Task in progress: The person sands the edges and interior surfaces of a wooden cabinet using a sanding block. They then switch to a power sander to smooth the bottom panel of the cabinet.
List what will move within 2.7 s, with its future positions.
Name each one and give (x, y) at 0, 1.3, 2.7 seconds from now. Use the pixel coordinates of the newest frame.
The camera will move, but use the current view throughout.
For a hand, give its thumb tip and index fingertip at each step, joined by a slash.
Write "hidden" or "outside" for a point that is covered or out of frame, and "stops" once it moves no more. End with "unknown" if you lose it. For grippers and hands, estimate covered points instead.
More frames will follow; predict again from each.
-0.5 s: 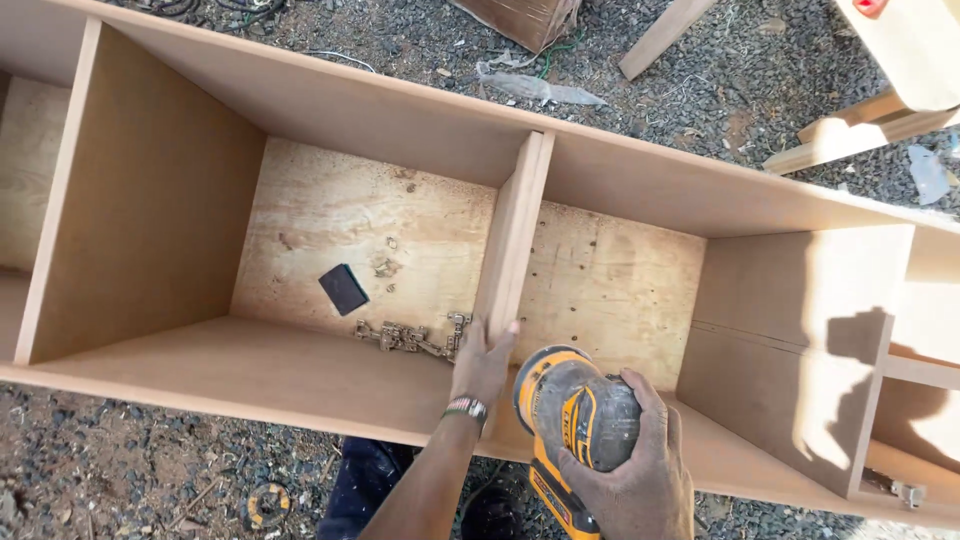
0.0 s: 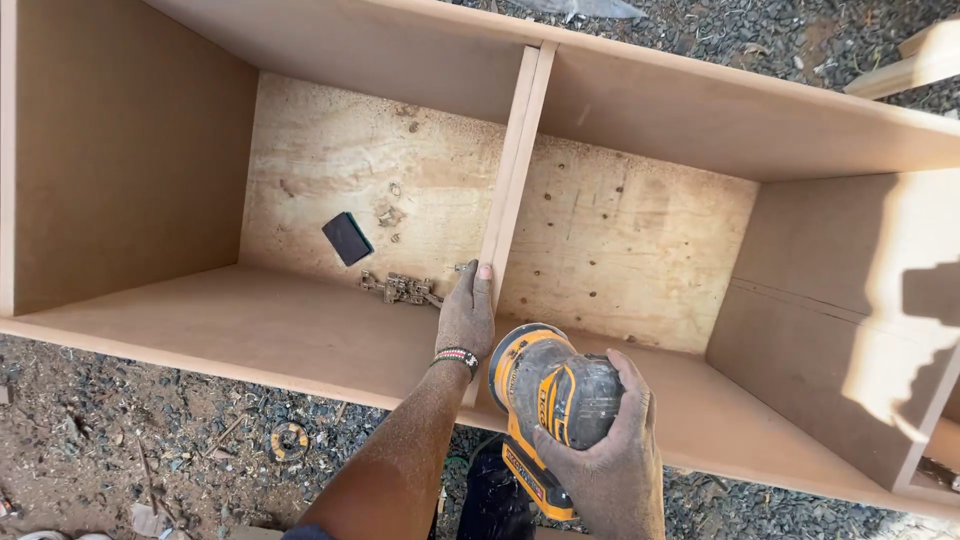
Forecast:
orange and black power sander: (555, 405) (621, 481) (629, 509)
left hand: (485, 266)/(479, 261) (491, 356)/(507, 305) (564, 429)/(531, 419)
right hand: (536, 427)/(615, 352) (591, 516)/(681, 470) (598, 539)/(683, 503)

